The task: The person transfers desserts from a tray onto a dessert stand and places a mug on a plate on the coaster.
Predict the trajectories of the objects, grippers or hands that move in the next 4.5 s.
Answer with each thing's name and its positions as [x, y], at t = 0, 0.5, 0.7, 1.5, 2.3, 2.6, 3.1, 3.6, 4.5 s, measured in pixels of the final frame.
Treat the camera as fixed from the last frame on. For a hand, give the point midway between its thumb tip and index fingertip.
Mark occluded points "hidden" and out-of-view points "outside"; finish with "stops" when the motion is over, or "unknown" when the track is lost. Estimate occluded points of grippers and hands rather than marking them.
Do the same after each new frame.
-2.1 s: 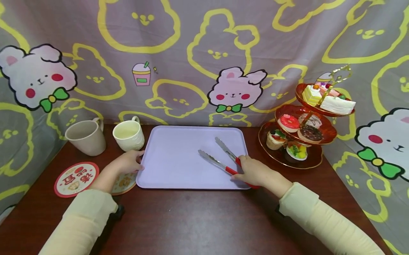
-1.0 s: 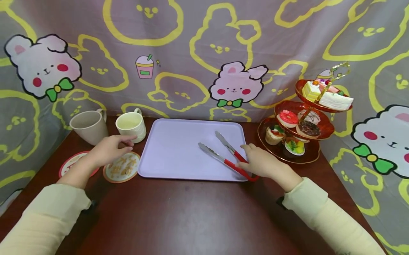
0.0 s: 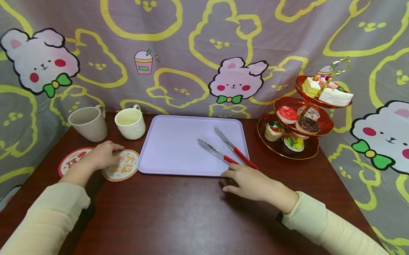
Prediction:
orange-rimmed round coaster: [121, 165] [120, 168] [119, 168] [117, 183] [139, 196] [148, 197] [166, 200] [183, 202] [202, 202]
left hand: [120, 153] [116, 158] [116, 158] [112, 173] [130, 185] [139, 185] [158, 187] [176, 185] [193, 186]
right hand: [223, 184] [218, 186] [216, 189] [208, 197] [209, 192] [213, 192] [210, 192] [206, 191] [207, 192]

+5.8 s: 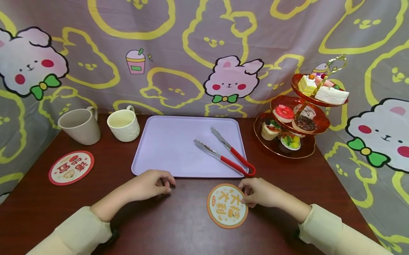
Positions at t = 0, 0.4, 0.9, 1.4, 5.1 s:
orange-rimmed round coaster: [228, 206] [239, 205] [254, 202] [270, 197] hidden
left hand: [173, 188] [159, 168] [135, 149] [120, 136] [122, 119]
right hand: [239, 199] [252, 201] [267, 198] [283, 193] unknown

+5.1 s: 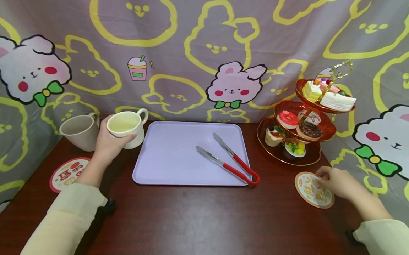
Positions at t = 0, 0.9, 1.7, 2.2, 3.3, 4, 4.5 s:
cream embossed mug: [126, 130] [149, 137] [180, 158] [195, 175] [205, 174] [227, 161] [262, 161]
left hand: [123, 125] [149, 133] [180, 155] [195, 171] [205, 170] [198, 149] [167, 143]

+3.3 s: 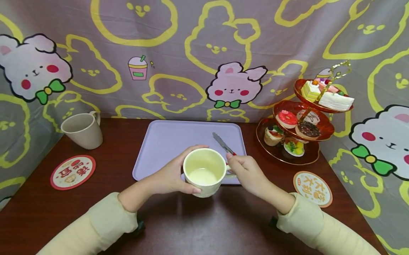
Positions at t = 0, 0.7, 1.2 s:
cream embossed mug: [204, 171] [226, 159] [261, 159]
left hand: [205, 168] [198, 147] [167, 141]
right hand: [229, 167] [253, 159] [284, 158]

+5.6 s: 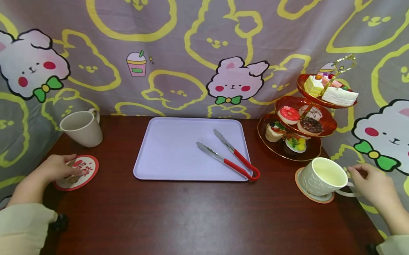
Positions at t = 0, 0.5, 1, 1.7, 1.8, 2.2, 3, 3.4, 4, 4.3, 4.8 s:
red-rimmed round coaster: hidden hidden [87, 183] [104, 193] [107, 194] [117, 198] [140, 203] [148, 205] [167, 210] [175, 209] [190, 212]
right hand: [354, 171] [354, 163] [331, 156] [290, 160] [283, 163] [264, 168] [239, 179] [233, 184] [224, 189] [222, 189] [216, 192]

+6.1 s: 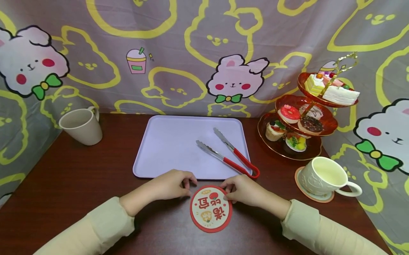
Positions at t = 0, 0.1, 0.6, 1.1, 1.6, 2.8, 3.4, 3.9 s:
red-rimmed round coaster: [211, 209] [213, 209] [226, 209] [241, 209] [253, 207] [271, 196] [272, 191] [274, 185]
left hand: [193, 191] [191, 190] [175, 180] [143, 161] [120, 150] [52, 118] [69, 120] [76, 121]
right hand: [222, 195] [224, 195] [237, 198] [252, 199] [264, 197] [279, 185] [281, 180] [283, 173]

